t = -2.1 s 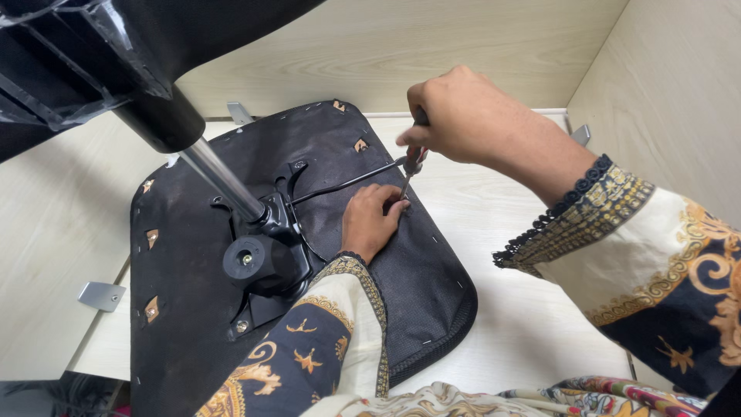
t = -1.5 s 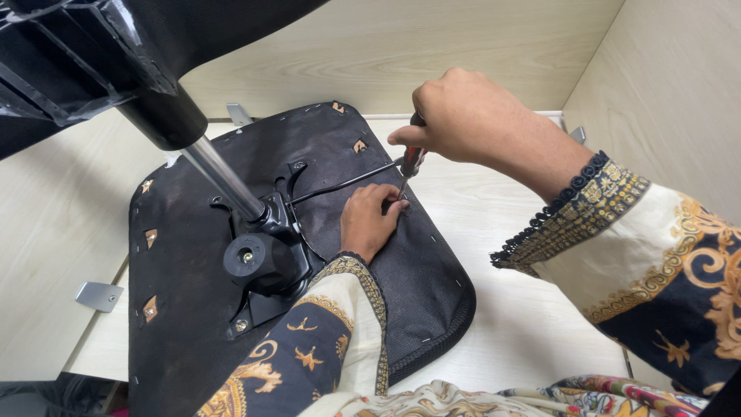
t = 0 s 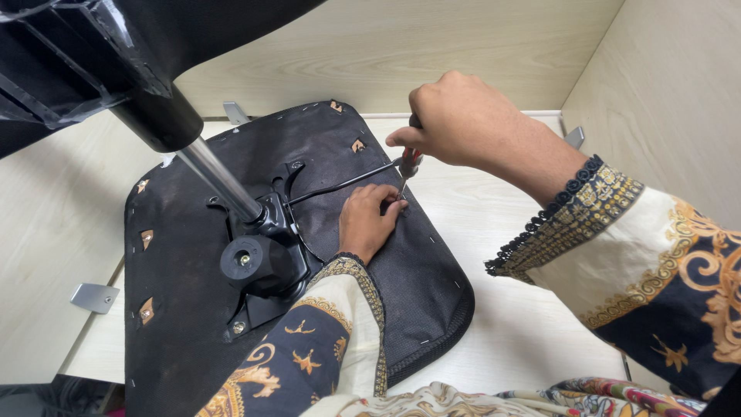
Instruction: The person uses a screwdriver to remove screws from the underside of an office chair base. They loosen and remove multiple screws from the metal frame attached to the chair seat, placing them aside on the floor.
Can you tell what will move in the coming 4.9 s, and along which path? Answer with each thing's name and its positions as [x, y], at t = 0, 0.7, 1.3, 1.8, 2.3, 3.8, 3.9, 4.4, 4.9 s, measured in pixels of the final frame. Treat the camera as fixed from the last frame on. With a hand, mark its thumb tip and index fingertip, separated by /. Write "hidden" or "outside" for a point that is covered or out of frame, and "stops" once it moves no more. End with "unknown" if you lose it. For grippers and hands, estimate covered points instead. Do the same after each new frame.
right hand: [397, 143]/[431, 141] [406, 134]/[435, 131] [415, 139]/[411, 123] [406, 144]/[416, 120] [415, 147]/[408, 117] [410, 141]/[407, 121] [407, 147]/[406, 121] [374, 146]/[412, 126] [412, 151]/[407, 129]

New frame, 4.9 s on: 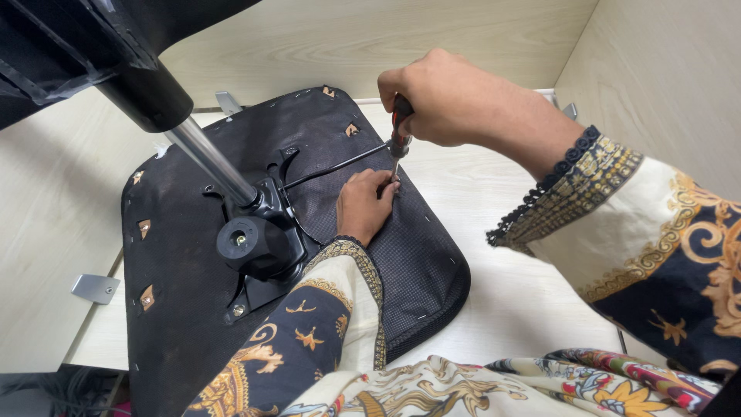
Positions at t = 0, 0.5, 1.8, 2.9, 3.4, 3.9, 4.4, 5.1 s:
red and black screwdriver: [399, 137] [403, 143] [402, 147] [432, 151] [405, 163] [428, 161] [505, 140] [459, 117]
left hand: [397, 185]/[393, 181] [397, 183]/[394, 178] [398, 185]/[394, 181] [382, 171]/[359, 149] [383, 172]/[362, 148] [386, 173]/[387, 161] [463, 176]/[467, 163] [447, 158]/[448, 127]
right hand: [405, 130]/[399, 108] [395, 120]/[415, 109] [393, 135]/[428, 124] [409, 167]/[417, 178] [396, 171]/[406, 193] [412, 176]/[430, 188] [502, 165]/[509, 157] [450, 142]/[456, 131]

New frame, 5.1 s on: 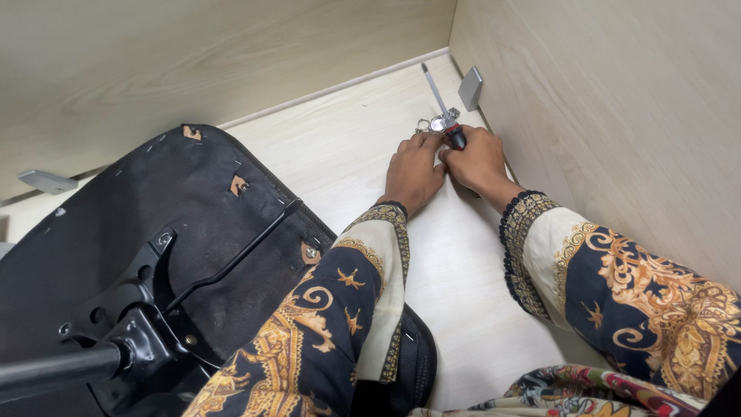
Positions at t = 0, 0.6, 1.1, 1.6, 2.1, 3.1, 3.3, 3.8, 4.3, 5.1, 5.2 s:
red and black screwdriver: [452, 127] [454, 113] [435, 124] [436, 125] [440, 127] [364, 116] [358, 119] [353, 126] stops
small metal screw: hidden hidden [407, 143] [403, 145] [407, 139] [350, 139] [351, 137] hidden hidden hidden hidden
left hand: [441, 168]/[442, 137] [430, 159]/[422, 126] [408, 146]/[401, 127] [388, 147]/[399, 131] [374, 159]/[372, 138] [359, 150]/[352, 144] [359, 148]/[353, 145] [356, 140]/[353, 135] [353, 144]/[353, 137] stops
right hand: [443, 152]/[450, 141] [429, 131]/[429, 128] [410, 143]/[413, 138] [409, 146]/[415, 140] [416, 144]/[421, 139] [360, 140]/[365, 133] [362, 143]/[360, 134] [366, 138]/[360, 126] [364, 138]/[356, 121] stops

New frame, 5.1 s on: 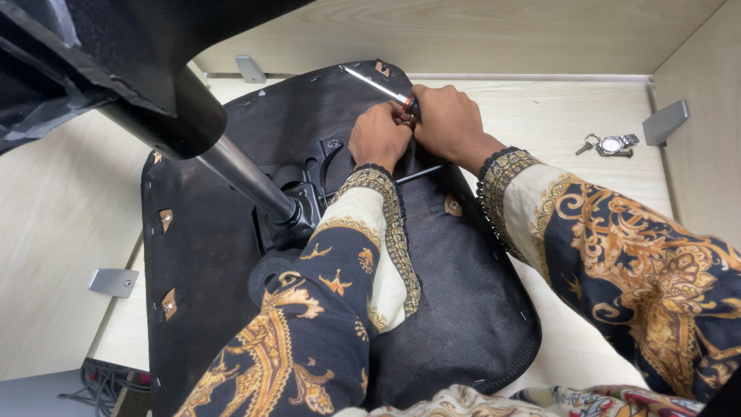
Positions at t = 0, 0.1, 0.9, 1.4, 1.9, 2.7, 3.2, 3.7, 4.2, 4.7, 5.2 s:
right hand: [419, 119]/[419, 103] [418, 121]/[415, 103] [423, 118]/[430, 110] [417, 124]/[420, 116] [413, 125]/[421, 109] [402, 123]/[425, 122] [415, 127]/[419, 116] [414, 122]/[422, 118] [416, 125]/[419, 112] [412, 128]/[406, 111] [419, 129]/[420, 111]

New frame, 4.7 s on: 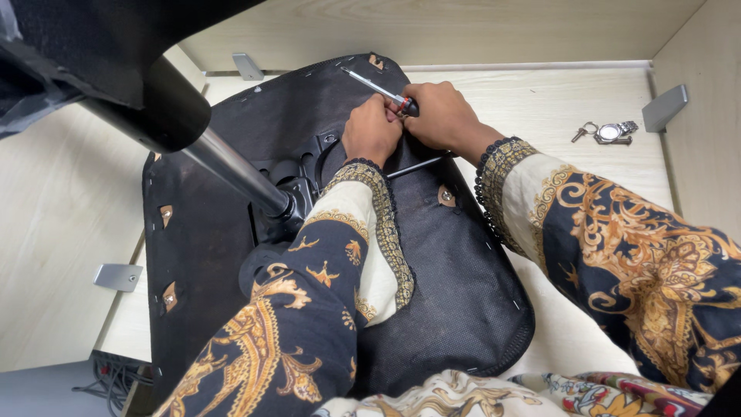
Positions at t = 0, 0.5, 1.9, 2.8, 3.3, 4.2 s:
red and black screwdriver: [406, 104] [410, 105] [427, 104] [456, 79] [447, 76] [449, 71]
left hand: [397, 120]/[393, 112] [402, 123]/[402, 113] [404, 116]/[404, 109] [408, 115]/[406, 102] [409, 122]/[413, 103] [409, 116]/[415, 106]
right hand: [411, 119]/[404, 101] [418, 119]/[419, 101] [430, 121]/[442, 96] [468, 83]/[471, 64] [449, 82]/[459, 51] [449, 74]/[459, 46]

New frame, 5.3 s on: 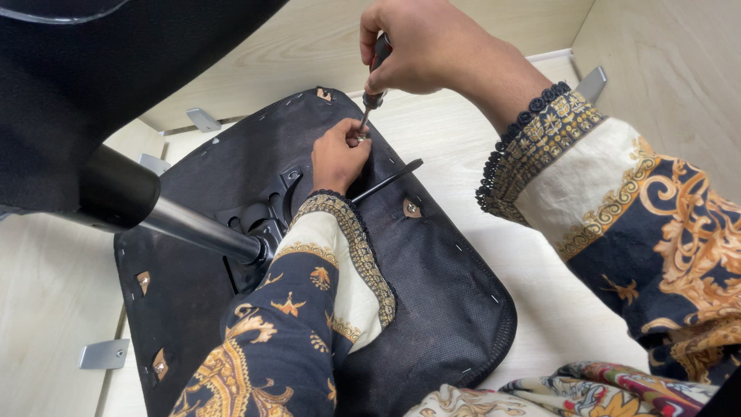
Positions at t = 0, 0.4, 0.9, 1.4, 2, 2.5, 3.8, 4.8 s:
red and black screwdriver: [374, 93] [375, 92] [375, 93] [375, 94] [374, 93] [375, 92] [367, 87] [356, 92]
right hand: [374, 88]/[376, 60] [374, 88]/[379, 60] [373, 91]/[378, 62] [372, 91]/[379, 63] [369, 93]/[379, 60] [380, 79]/[371, 44] [358, 62]/[356, 30] [347, 71]/[354, 50]

